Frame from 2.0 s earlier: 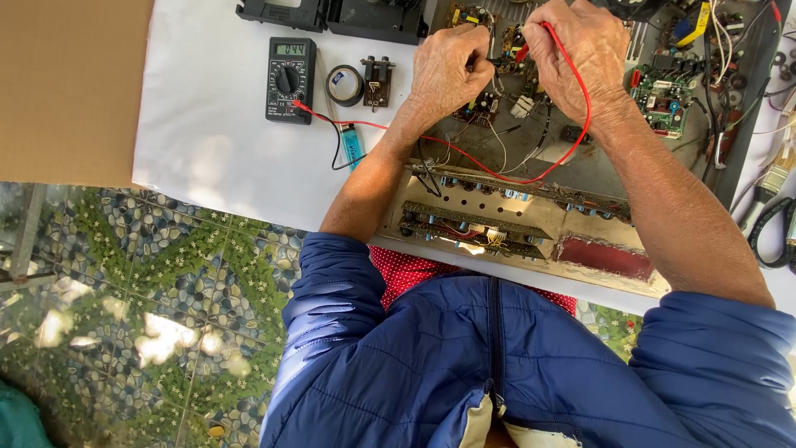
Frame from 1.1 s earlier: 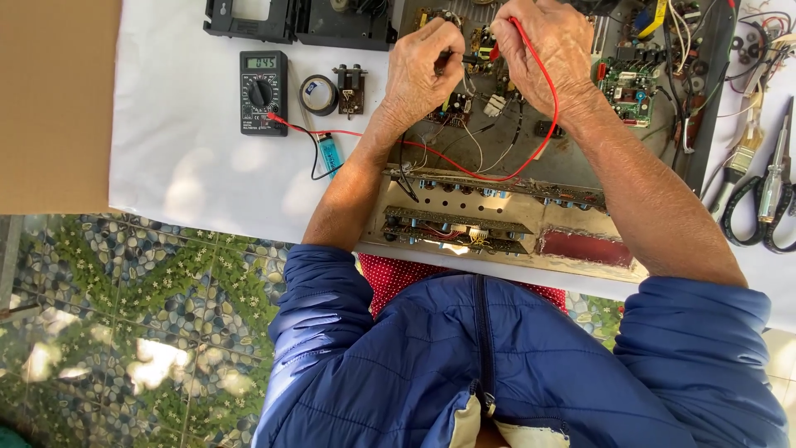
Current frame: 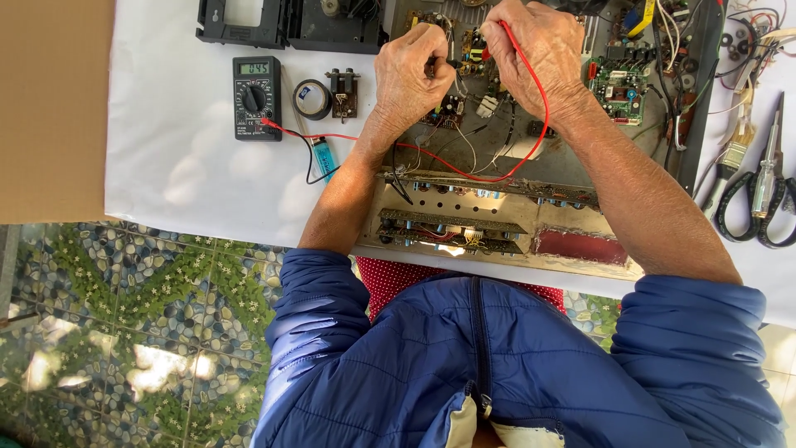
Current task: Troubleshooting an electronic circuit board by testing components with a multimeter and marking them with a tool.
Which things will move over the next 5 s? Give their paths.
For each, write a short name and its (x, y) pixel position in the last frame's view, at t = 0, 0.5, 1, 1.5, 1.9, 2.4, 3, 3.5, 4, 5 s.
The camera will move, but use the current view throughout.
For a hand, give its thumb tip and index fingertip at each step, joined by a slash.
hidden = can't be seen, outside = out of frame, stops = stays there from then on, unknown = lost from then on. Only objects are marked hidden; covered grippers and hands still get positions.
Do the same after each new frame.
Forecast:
red multimeter probe: (491, 46) (489, 46) (489, 47) (479, 33) (479, 35) (482, 32) (487, 22) (480, 25) (491, 23) (505, 3)
black multimeter probe: (439, 62) (439, 63) (438, 64) (435, 58) (434, 49) (430, 47) (422, 40) (408, 39) (423, 44) (427, 48)
left hand: (434, 61)/(434, 67) (435, 61)/(436, 66) (434, 61)/(435, 67) (428, 60)/(425, 65) (429, 50)/(427, 59) (426, 51)/(426, 56) (417, 41)/(422, 46) (412, 33)/(418, 41) (417, 41)/(424, 48) (422, 46)/(424, 52)
right hand: (491, 19)/(492, 32) (487, 22)/(488, 31) (490, 21)/(490, 33) (482, 24)/(479, 24) (482, 26)/(480, 30) (492, 15)/(485, 15) (503, 1)/(495, 13) (506, 2)/(489, 8) outside/(499, 7) outside

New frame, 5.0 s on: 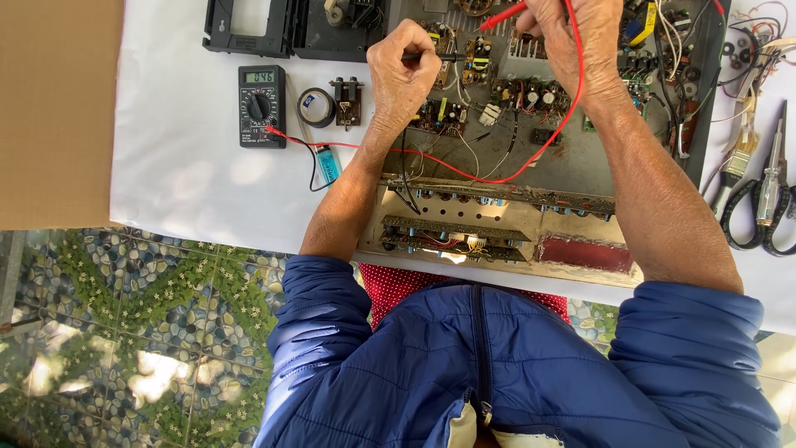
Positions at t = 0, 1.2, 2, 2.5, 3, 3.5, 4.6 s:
red multimeter probe: (506, 14) (474, 62) (464, 75) (474, 64) (478, 59) (482, 82) (483, 79)
black multimeter probe: (429, 57) (417, 85) stops
left hand: (425, 56)/(427, 61) (413, 89)/(415, 90) stops
right hand: outside (475, 50)/(473, 49) (466, 67)/(464, 69) (478, 47)/(475, 52) (483, 43)/(482, 50) (482, 49)/(491, 70) (482, 50)/(484, 60)

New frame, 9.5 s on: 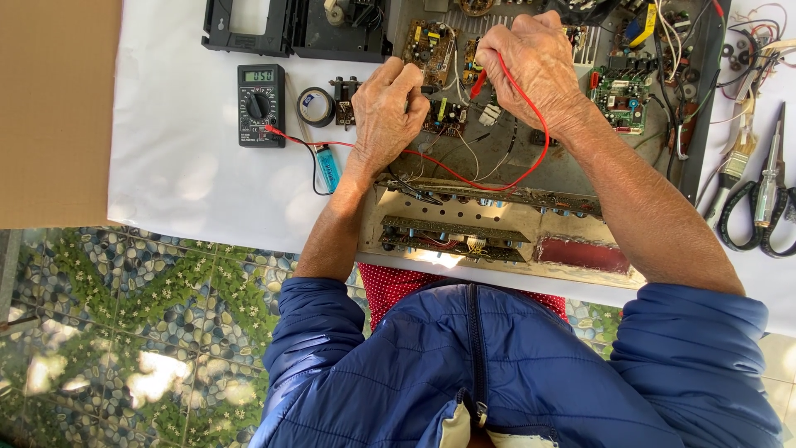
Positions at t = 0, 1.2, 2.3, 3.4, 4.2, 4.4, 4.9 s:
red multimeter probe: (481, 78) (483, 76) (481, 79) (537, 68) (726, 113) (711, 125) (527, 155)
black multimeter probe: (419, 90) (418, 88) (419, 88) (418, 90) (400, 56) (392, 62) (409, 141)
left hand: (407, 94)/(410, 94) (405, 95)/(409, 95) (406, 93)/(410, 95) (409, 93)/(414, 97) (393, 59)/(394, 57) (377, 67)/(381, 63) (395, 138)/(402, 145)
right hand: (484, 46)/(488, 57) (486, 46)/(487, 54) (481, 49)/(487, 62) (543, 69)/(540, 59) (745, 109)/(741, 112) (745, 123)/(736, 122) (531, 152)/(533, 145)

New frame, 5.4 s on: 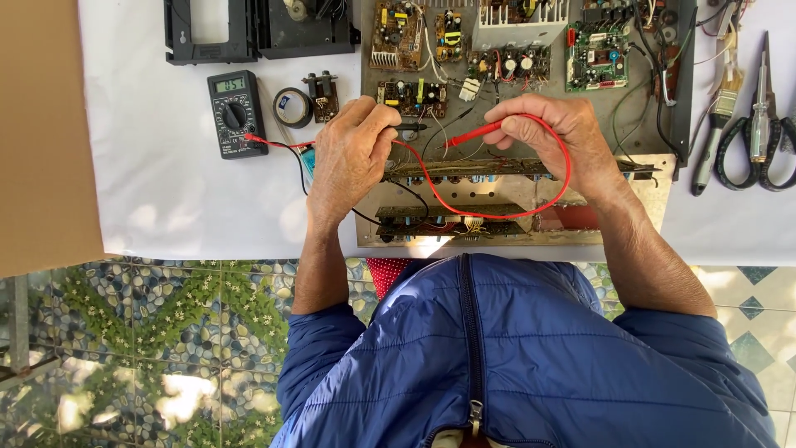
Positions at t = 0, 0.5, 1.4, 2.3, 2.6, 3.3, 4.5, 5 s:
red multimeter probe: (479, 132) (476, 102) (478, 94) (449, 93) stops
black multimeter probe: (398, 127) (403, 110) (378, 101) (366, 100) (364, 103) (363, 105) (358, 112) (358, 119)
left hand: (385, 125)/(391, 128) (390, 105)/(396, 108) (377, 86)/(380, 88) (359, 102)/(363, 105) (355, 106)/(360, 109) (351, 113)/(358, 113) (338, 122)/(346, 125) (345, 127)/(353, 126)
right hand: (505, 127)/(488, 118) (510, 99)/(493, 89) (498, 88)/(486, 80) (455, 89)/(448, 89) (461, 85)/(453, 88) (457, 89)/(450, 92) (460, 95)/(449, 93) (459, 87)/(448, 90)

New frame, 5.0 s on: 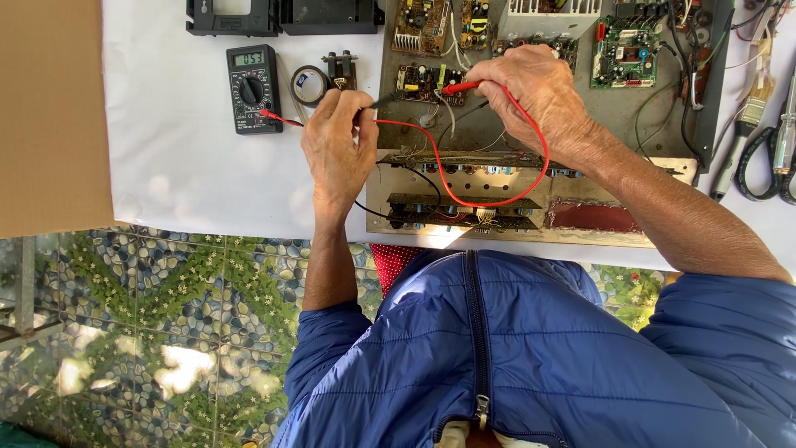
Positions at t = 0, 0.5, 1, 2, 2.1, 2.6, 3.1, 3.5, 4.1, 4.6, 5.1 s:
red multimeter probe: (468, 86) (466, 81) (461, 85) (409, 62) (412, 54) (447, 39) (454, 24) (459, 23) stops
black multimeter probe: (374, 105) (423, 83) (388, 60) (375, 84) (380, 83) (393, 67) (392, 52) (390, 57) (403, 44) (407, 35) (411, 38)
left hand: (360, 112)/(369, 112) (406, 75)/(412, 82) (375, 60)/(380, 62) (370, 88)/(371, 50) (371, 88)/(373, 51) (382, 67)/(392, 58) (377, 51)/(387, 43) (371, 61)/(385, 51) (381, 51)/(391, 43) (392, 41)/(399, 32) (394, 40)/(401, 32)
right hand: (480, 79)/(468, 81) (485, 71)/(472, 71) (481, 79)/(465, 77) (421, 52)/(409, 55) (424, 49)/(415, 51) (463, 28)/(455, 34) (477, 4)/(460, 9) (479, 9)/(468, 23) (480, 15)/(468, 21) stops

